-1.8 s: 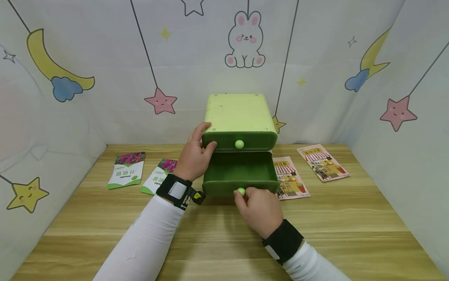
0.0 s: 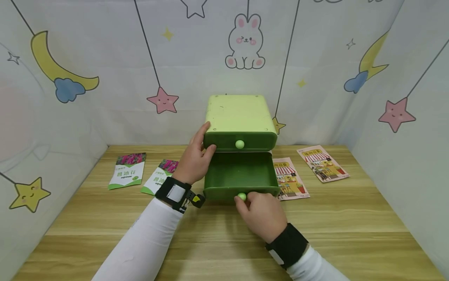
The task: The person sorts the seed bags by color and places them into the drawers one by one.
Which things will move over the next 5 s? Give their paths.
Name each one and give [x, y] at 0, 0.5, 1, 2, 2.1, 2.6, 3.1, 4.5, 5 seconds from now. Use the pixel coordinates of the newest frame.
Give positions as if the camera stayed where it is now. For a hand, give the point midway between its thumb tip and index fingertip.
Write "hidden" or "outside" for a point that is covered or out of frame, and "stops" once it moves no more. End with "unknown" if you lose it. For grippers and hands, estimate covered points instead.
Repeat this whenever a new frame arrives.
pink seed bag: [289, 179] [289, 179] [289, 179] [289, 179] [289, 179] [289, 179] [283, 174] [290, 176] [303, 167]
left hand: [209, 134] [204, 136] [200, 145] [190, 161] [190, 163] [191, 171] unknown
right hand: [239, 204] [251, 204] [276, 180] [288, 175] [288, 176] [284, 178] [282, 183] [296, 171] [309, 163]

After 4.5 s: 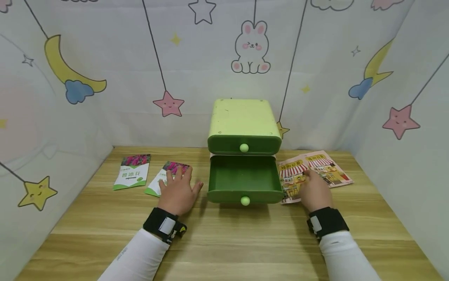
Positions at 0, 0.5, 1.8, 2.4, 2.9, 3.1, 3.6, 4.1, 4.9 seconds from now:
pink seed bag: [295, 179] [307, 170] [315, 151] [294, 156] [276, 160] [270, 164] [258, 170] [251, 173] [246, 174]
left hand: [194, 174] [193, 171] [200, 154] [206, 156] [212, 160] [216, 162] [225, 168] stops
right hand: [300, 175] [313, 168] [326, 159] [306, 163] [287, 167] [280, 169] [268, 174] [261, 178] [255, 179]

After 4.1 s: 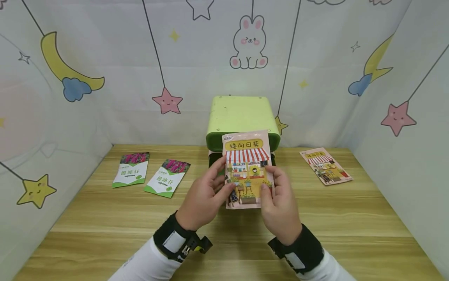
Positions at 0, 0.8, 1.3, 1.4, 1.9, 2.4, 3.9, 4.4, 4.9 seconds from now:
pink seed bag: [248, 169] [243, 171] [240, 171] [239, 171] [238, 174] [235, 176] [232, 182] [233, 178] [233, 174]
left hand: [227, 168] [223, 167] [221, 166] [221, 166] [219, 166] [218, 167] [215, 169] [216, 165] [218, 163]
right hand: [260, 175] [254, 177] [257, 175] [258, 174] [270, 168] [276, 166] [279, 167] unknown

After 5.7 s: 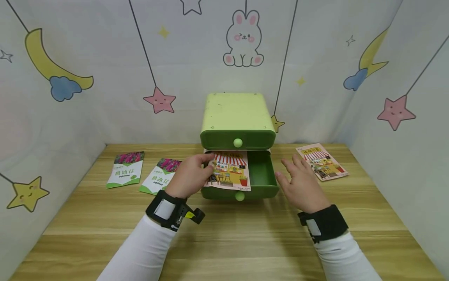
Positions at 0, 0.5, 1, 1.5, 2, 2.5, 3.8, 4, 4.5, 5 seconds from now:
left hand: [212, 159] [213, 157] [213, 156] [215, 157] [216, 157] [205, 152] [184, 164] [185, 165] unknown

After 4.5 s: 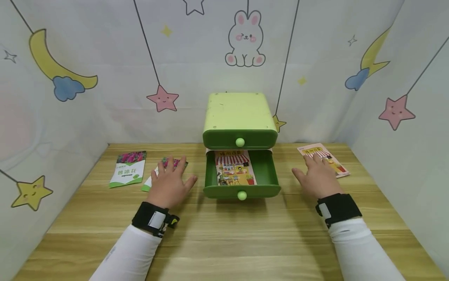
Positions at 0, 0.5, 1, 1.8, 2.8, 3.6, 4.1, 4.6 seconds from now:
pink seed bag: [324, 158] [324, 158] [324, 158] hidden [320, 153] [311, 156] [302, 177] hidden
right hand: [293, 161] [308, 160] [315, 165] unknown

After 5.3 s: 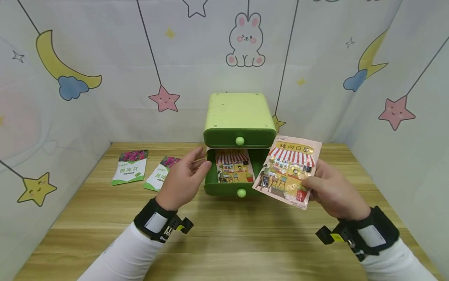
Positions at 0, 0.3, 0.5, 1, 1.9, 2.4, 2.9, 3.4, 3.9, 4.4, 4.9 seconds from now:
pink seed bag: [288, 172] [281, 172] [272, 171] [254, 171] [244, 172] [242, 173] [239, 171] [236, 172] [234, 173] [230, 176] [228, 177]
left hand: [204, 153] [207, 154] [211, 155] [221, 156] [228, 164] [225, 163] [222, 162] [220, 162] [217, 163] [214, 166] [212, 166]
right hand: [292, 170] [286, 170] [278, 170] [261, 170] [251, 172] [253, 172] [256, 172] [261, 170] [268, 163] [280, 156] [284, 152]

